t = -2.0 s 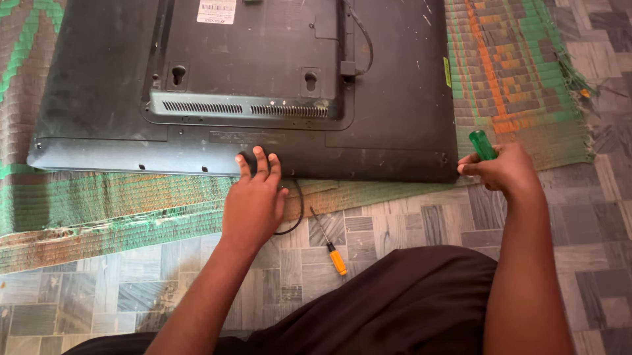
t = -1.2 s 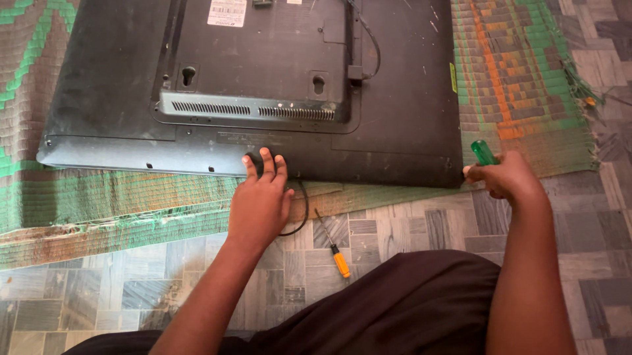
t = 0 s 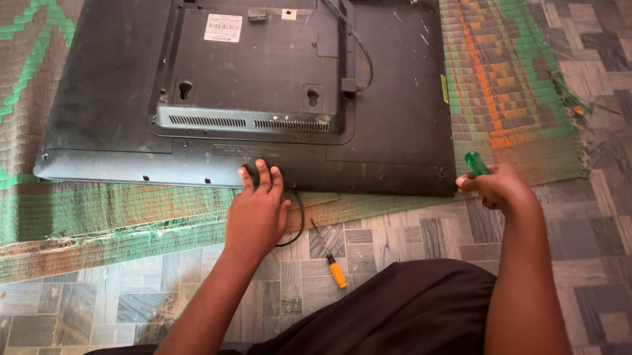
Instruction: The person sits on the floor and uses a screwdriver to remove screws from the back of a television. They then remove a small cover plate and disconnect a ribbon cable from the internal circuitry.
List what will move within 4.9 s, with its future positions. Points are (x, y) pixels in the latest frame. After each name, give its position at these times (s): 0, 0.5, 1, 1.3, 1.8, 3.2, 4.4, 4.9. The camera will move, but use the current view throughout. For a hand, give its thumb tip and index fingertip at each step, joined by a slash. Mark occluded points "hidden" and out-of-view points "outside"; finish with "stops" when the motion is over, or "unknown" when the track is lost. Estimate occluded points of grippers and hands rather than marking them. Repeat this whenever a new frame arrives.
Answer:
green-handled screwdriver: (479, 167) (480, 165) (479, 165) (479, 165) (477, 168) (481, 164) (526, 163) (527, 143)
right hand: (458, 184)/(466, 187) (460, 184)/(470, 184) (464, 183)/(476, 184) (464, 183)/(476, 188) (463, 182)/(475, 191) (463, 182)/(469, 180) (523, 127)/(514, 140) (524, 128)/(536, 125)

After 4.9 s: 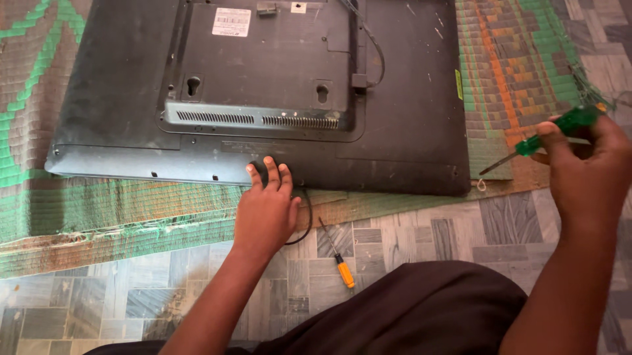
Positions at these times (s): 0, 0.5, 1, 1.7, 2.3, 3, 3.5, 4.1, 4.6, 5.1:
green-handled screwdriver: (543, 139) (510, 141) (523, 142) (524, 147) (520, 147) (519, 147) stops
black power cord with plug: (309, 215) (297, 215) (285, 215) stops
left hand: (296, 200)/(282, 165) (334, 198)/(323, 170) (416, 171)/(425, 150) (391, 177)/(411, 155) stops
right hand: (541, 124)/(553, 121) (500, 137)/(515, 135) (520, 136)/(527, 131) (521, 139)/(528, 135) (517, 142)/(526, 135) (513, 143)/(521, 133) (509, 143)/(519, 135) (509, 141)/(518, 134) (515, 143)/(523, 134) (509, 143)/(518, 133)

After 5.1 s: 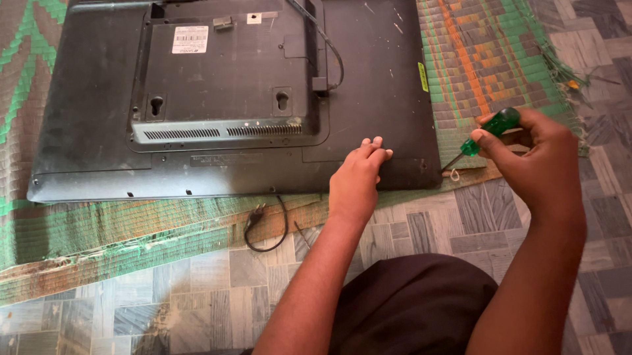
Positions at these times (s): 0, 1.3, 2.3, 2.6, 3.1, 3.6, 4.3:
left hand: (369, 176)/(386, 155) (502, 146)/(507, 122) (502, 144)/(494, 115) (490, 136)/(491, 111) (480, 140)/(496, 123) (477, 141)/(500, 119) (475, 144)/(495, 130)
right hand: (476, 134)/(486, 123) (480, 136)/(492, 139) (471, 141)/(481, 126) (463, 153)/(473, 133) (465, 155)/(469, 130) (466, 146)/(472, 125) (473, 152)/(470, 131)

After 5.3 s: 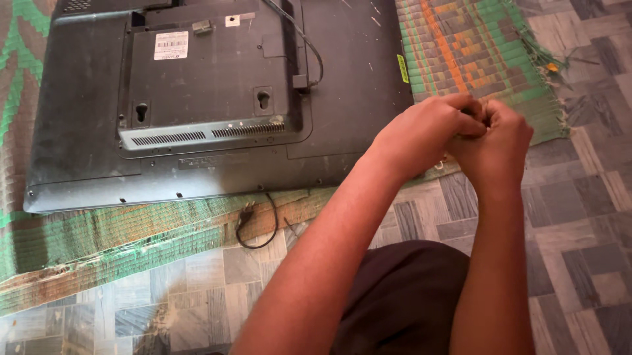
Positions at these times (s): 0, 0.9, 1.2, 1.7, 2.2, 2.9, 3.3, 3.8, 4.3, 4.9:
black flat-screen television: (211, 89) (211, 89) (211, 89) (211, 89) (211, 89) (211, 89) (203, 82) (221, 91) (245, 101) (257, 96)
green-handled screwdriver: hidden (473, 116) (471, 119) (479, 127) (478, 114) (318, 119) (312, 124) (312, 119) (328, 114) (345, 112)
left hand: (454, 145)/(484, 130) (472, 122)/(482, 93) (460, 130)/(479, 96) (463, 141)/(484, 101) (404, 161)/(413, 137) (133, 125)/(97, 108) (160, 120)/(133, 107) (190, 144)/(153, 125) (234, 169)/(195, 148) (131, 212)/(111, 214)
right hand: (447, 127)/(474, 131) (461, 126)/(465, 104) (453, 135)/(464, 109) (463, 126)/(481, 128) (451, 103)/(480, 115) (301, 124)/(315, 113) (299, 132)/(310, 118) (302, 128)/(301, 99) (317, 122)/(327, 86) (342, 120)/(357, 84)

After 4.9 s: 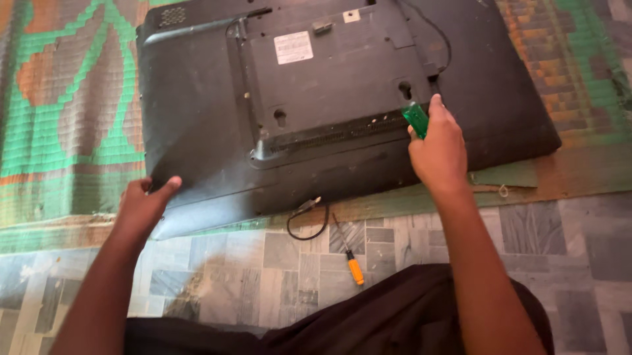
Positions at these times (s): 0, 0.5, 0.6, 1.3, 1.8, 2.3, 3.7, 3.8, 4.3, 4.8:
black flat-screen television: (338, 89) (337, 82) (337, 83) (347, 79) (342, 86) (344, 80) (336, 83) (334, 84) (343, 86) (352, 90)
green-handled screwdriver: (418, 122) (430, 117) (428, 117) (435, 115) (398, 183) (420, 172) (355, 225) (354, 225) (398, 189) (417, 193)
small orange-handled screwdriver: (350, 256) (350, 256) (350, 256) (350, 256) (350, 256) (350, 256) (350, 256) (355, 275) (380, 268) (380, 268)
left hand: (181, 177)/(160, 174) (167, 167)/(154, 192) (174, 169)/(156, 190) (208, 178)/(179, 192) (224, 179)/(188, 208) (233, 178)/(215, 205) (245, 173)/(225, 202) (244, 173)/(226, 201) (256, 176)/(245, 195) (283, 193)/(272, 208)
right hand: (413, 129)/(439, 96) (404, 122)/(434, 95) (402, 116)/(435, 88) (423, 136)/(427, 139) (373, 182)/(385, 184) (397, 163)/(412, 143) (342, 246)/(357, 230) (346, 245)/(356, 231) (375, 194)/(386, 201) (392, 177)/(402, 186)

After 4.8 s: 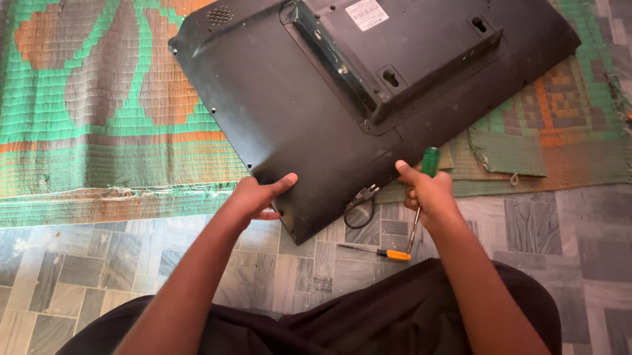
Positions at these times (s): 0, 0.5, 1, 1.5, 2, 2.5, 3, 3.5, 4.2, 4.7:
black flat-screen television: (370, 74) (370, 71) (364, 64) (359, 66) (366, 64) (383, 59) (388, 54) (388, 53) (389, 50) (397, 47)
green-handled screwdriver: (426, 179) (429, 178) (425, 165) (404, 168) (419, 175) (461, 156) (476, 136) (463, 130) (444, 179) (475, 175)
left hand: (294, 177)/(279, 192) (229, 111)/(199, 100) (232, 64)/(178, 35) (234, 67)/(189, 14) (237, 67)/(193, 15) (259, 84)/(203, 43) (267, 103)/(211, 66) (271, 108)/(211, 67) (267, 106)/(207, 66) (273, 108)/(224, 77)
right hand: (402, 164)/(411, 173) (404, 166)/(413, 169) (399, 162)/(408, 166) (388, 170)/(401, 158) (397, 174)/(405, 175) (439, 146)/(446, 146) (456, 125)/(462, 125) (449, 138)/(454, 139) (428, 179)/(431, 197) (455, 167)/(461, 181)

